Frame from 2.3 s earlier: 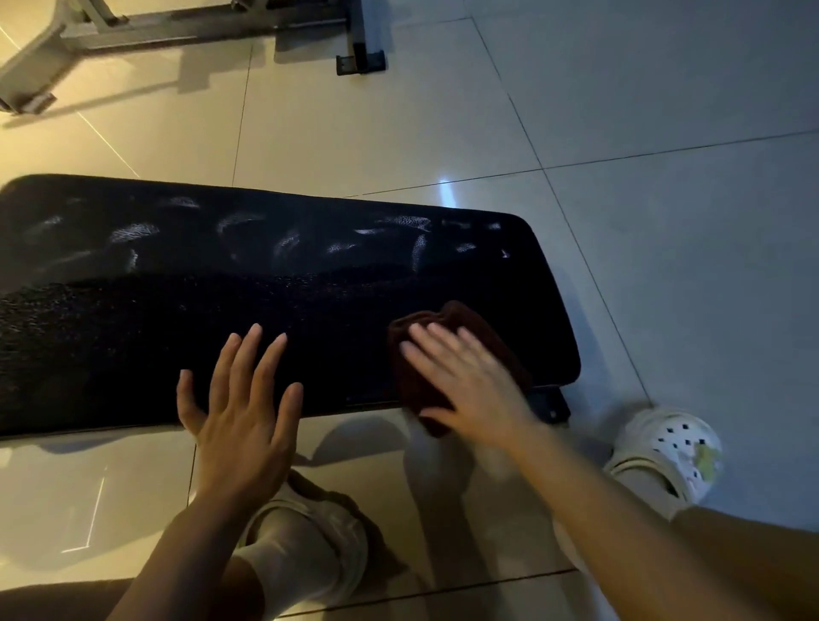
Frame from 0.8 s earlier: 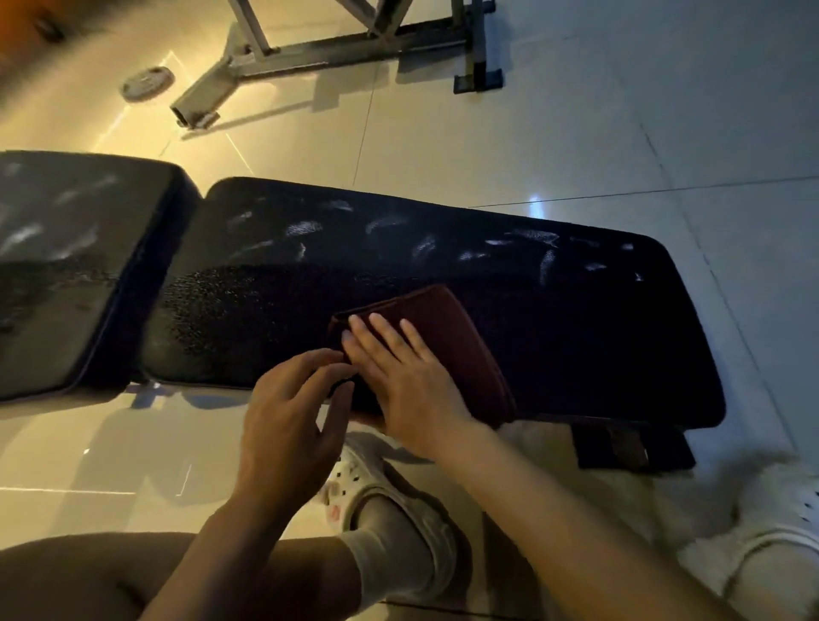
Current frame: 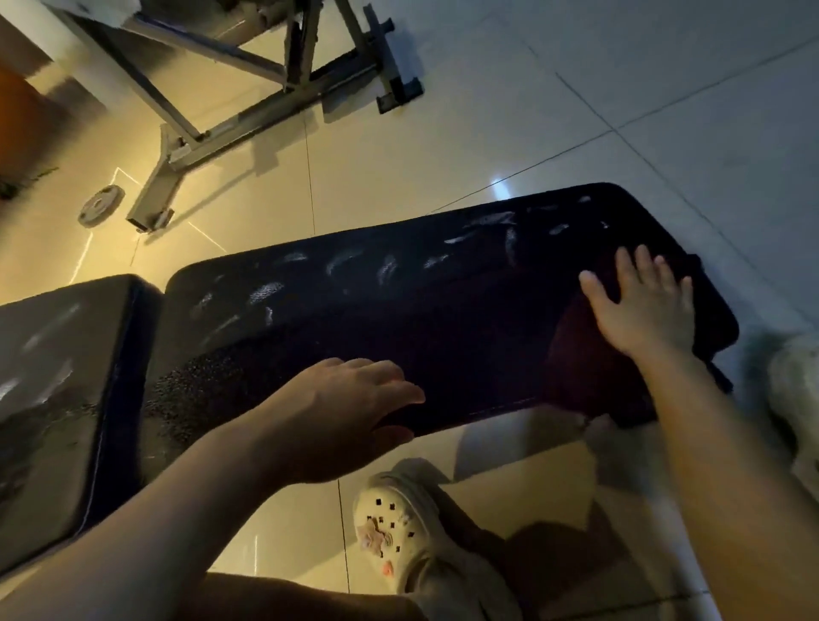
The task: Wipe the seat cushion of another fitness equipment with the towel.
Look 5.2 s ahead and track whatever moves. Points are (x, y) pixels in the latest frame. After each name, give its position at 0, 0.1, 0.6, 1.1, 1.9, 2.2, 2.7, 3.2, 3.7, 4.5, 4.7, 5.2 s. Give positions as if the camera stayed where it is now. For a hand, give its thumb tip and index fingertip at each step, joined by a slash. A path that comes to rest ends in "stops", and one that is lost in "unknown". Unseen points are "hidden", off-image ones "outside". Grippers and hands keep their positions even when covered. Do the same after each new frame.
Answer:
dark red-brown towel: (621, 343) (638, 344) (480, 399) (648, 348) (579, 351) (651, 326) (542, 335) (608, 316) (335, 412) (393, 383) (495, 362) (370, 409)
left hand: (420, 421)/(449, 374) (425, 410)/(455, 371) (468, 404)/(504, 365) (464, 383)/(485, 347) (462, 343)/(471, 321) (441, 377)/(430, 344) (439, 368)/(418, 335) (428, 382)/(416, 343) (188, 479)/(196, 451) (233, 471)/(227, 433) (293, 484)/(283, 439) (308, 488)/(277, 437)
right hand: (588, 274)/(625, 249) (622, 267)/(665, 252) (478, 362)/(530, 357) (715, 308)/(753, 312) (540, 305)/(567, 267) (593, 290)/(619, 255) (513, 327)/(517, 270) (551, 299)/(556, 254) (254, 465)/(251, 393) (327, 386)/(329, 329) (455, 333)/(463, 290) (274, 446)/(261, 385)

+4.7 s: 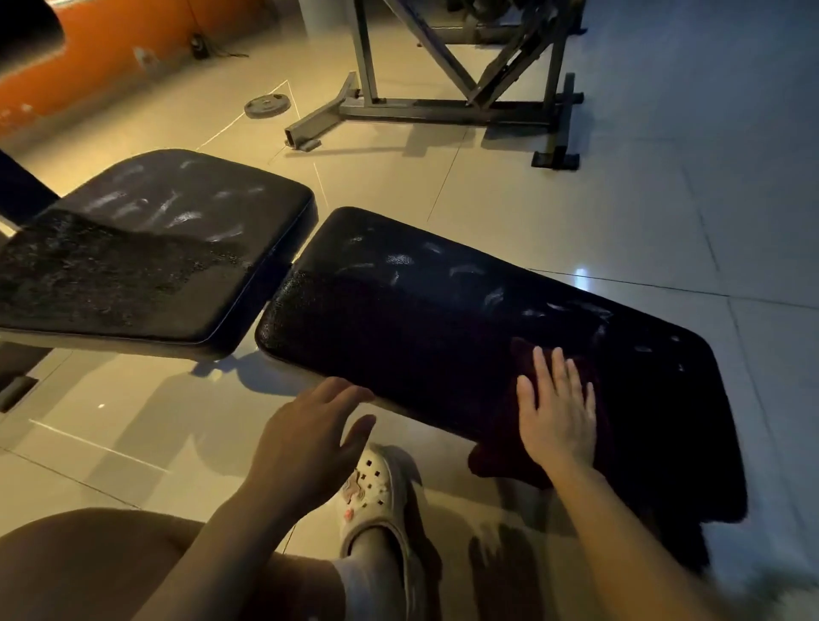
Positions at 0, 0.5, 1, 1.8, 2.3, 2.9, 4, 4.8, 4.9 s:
dark red-brown towel: (540, 416) (438, 390) (579, 426) (507, 415) (642, 471) (543, 454) (667, 501) (612, 469) (604, 449)
left hand: (374, 405)/(377, 372) (367, 416)/(366, 368) (447, 425)/(443, 388) (497, 368)/(504, 322) (484, 421)/(499, 388) (485, 410)/(507, 385) (484, 407)/(511, 385) (447, 372)/(455, 359) (416, 367)/(423, 355)
right hand: (525, 376)/(546, 349) (361, 373)/(372, 326) (546, 388)/(575, 363) (432, 386)/(462, 336) (666, 421)/(709, 436) (600, 436)/(649, 496) (694, 465)/(745, 513) (605, 404)/(653, 408) (579, 392)/(626, 391)

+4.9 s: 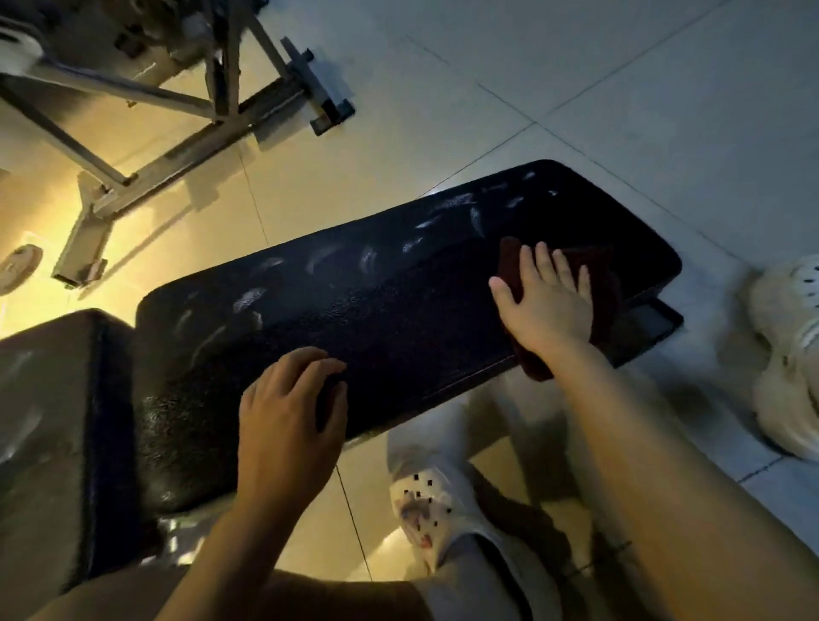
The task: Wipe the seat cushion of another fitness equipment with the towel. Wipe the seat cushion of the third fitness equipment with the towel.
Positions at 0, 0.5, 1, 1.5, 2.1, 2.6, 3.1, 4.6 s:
dark red-brown towel: (553, 303) (532, 323) (400, 388) (406, 394) (217, 440) (352, 393) (438, 392) (578, 92)
left hand: (339, 386)/(341, 367) (163, 492)/(156, 455) (188, 497)/(157, 440) (44, 529)/(32, 481) (49, 528)/(33, 486) (40, 528)/(7, 489) (119, 490)/(92, 461) (505, 130)/(491, 117)
right hand: (497, 276)/(529, 244) (497, 287)/(527, 257) (323, 380)/(326, 345) (364, 362)/(381, 311) (103, 463)/(101, 410) (287, 378)/(294, 319) (398, 367)/(385, 349) outside

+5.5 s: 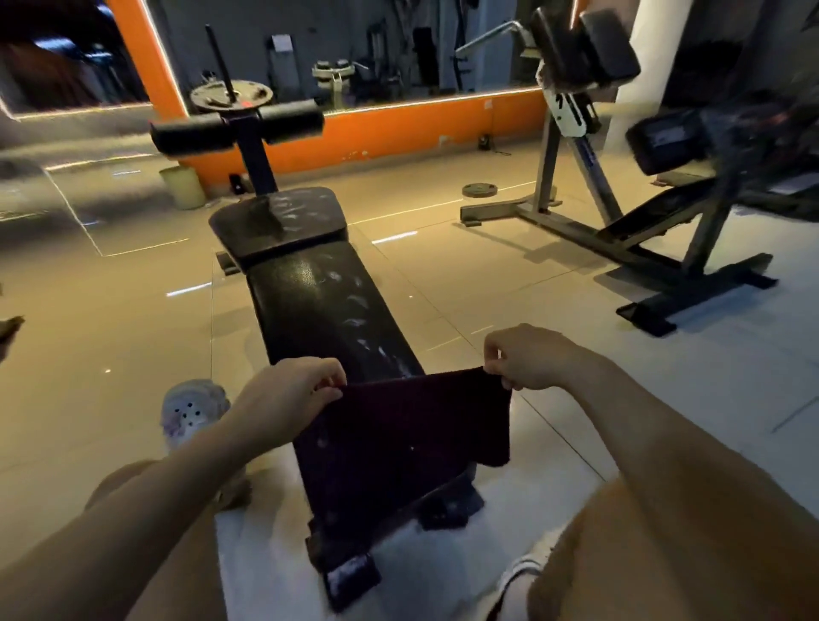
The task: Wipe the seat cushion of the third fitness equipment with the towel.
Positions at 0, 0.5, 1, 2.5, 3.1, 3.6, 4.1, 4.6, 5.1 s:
dark red-brown towel: (416, 435) (407, 421) (414, 415) (462, 421) (424, 421) (421, 415) (423, 416) (427, 424) (433, 438)
left hand: (343, 385)/(348, 384) (342, 398)/(349, 397) (355, 400)/(355, 397) (399, 432)/(399, 427) (368, 413)/(361, 406) (407, 461)/(387, 474) (404, 480)/(409, 483) (406, 480)/(395, 475) (353, 419)/(338, 410)
right hand: (486, 366)/(489, 367) (467, 352)/(467, 352) (474, 337)/(471, 337) (483, 362)/(475, 367) (451, 361)/(448, 364) (448, 447)/(441, 438) (453, 437)/(459, 437) (417, 433)/(398, 412) (416, 455)/(394, 432)

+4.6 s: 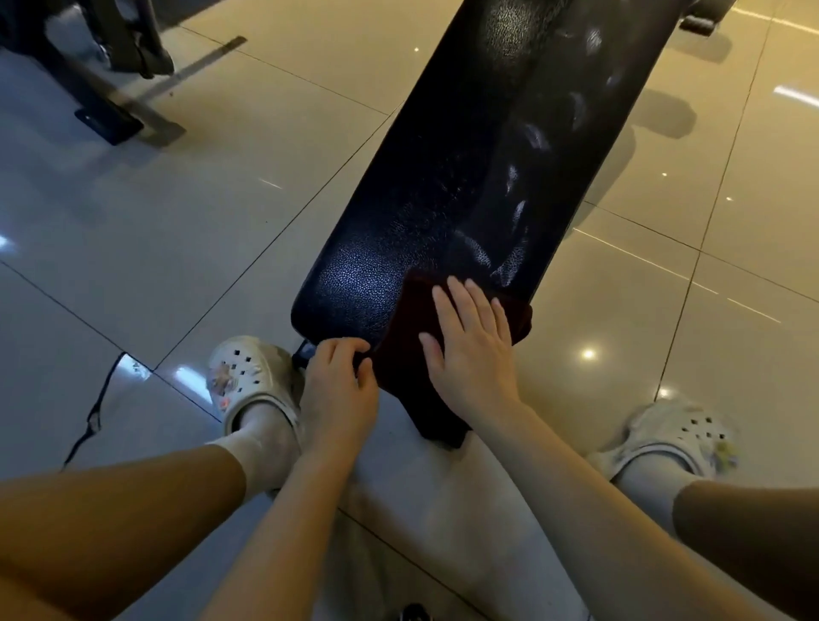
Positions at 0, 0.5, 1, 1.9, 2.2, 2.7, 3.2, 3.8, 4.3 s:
dark red-brown towel: (448, 339) (446, 356) (503, 274) (497, 265) (466, 325) (497, 267) (456, 357) (481, 290) (425, 390)
left hand: (363, 358)/(363, 341) (397, 249)/(398, 225) (396, 275)/(398, 236) stops
right hand: (425, 334)/(437, 292) (413, 348)/(422, 305) (485, 265)/(518, 231) (471, 247)/(516, 223) (436, 311)/(478, 286) (469, 249)/(517, 220) (432, 356)/(459, 328) (450, 269)/(493, 246) (389, 396)/(417, 368)

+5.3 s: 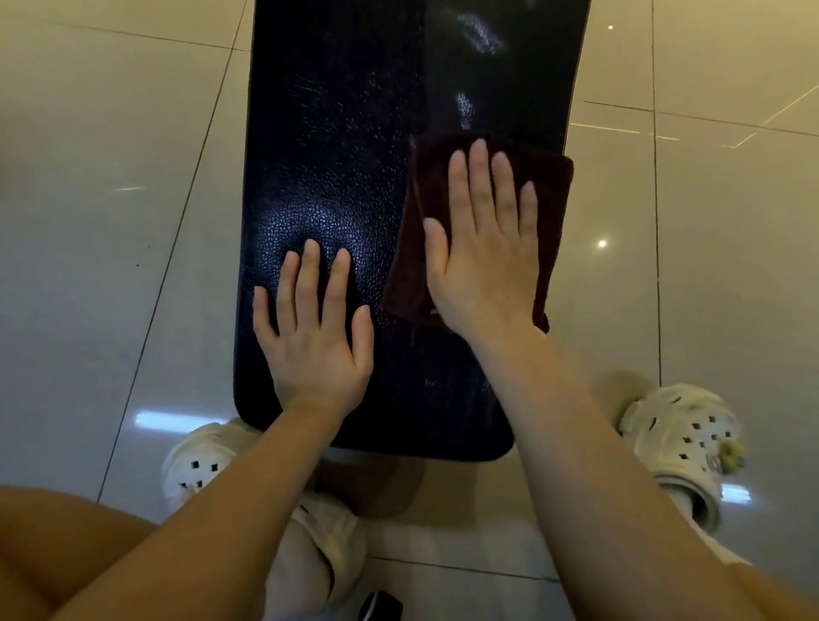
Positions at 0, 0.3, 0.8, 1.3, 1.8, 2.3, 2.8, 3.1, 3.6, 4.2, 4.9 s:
dark red-brown towel: (480, 233) (465, 354) (472, 366) (478, 279) (478, 213) (477, 213) (476, 178) (475, 211) (469, 187) (475, 282) (485, 262)
right hand: (439, 219)/(471, 157) (413, 369)/(428, 308) (440, 367)/(458, 307) (454, 280)/(494, 224) (442, 202)/(481, 144) (436, 209)/(480, 153) (410, 160)/(441, 98) (420, 217)/(444, 161) (415, 175)/(450, 127) (436, 295)/(469, 245) (458, 278)/(473, 217)

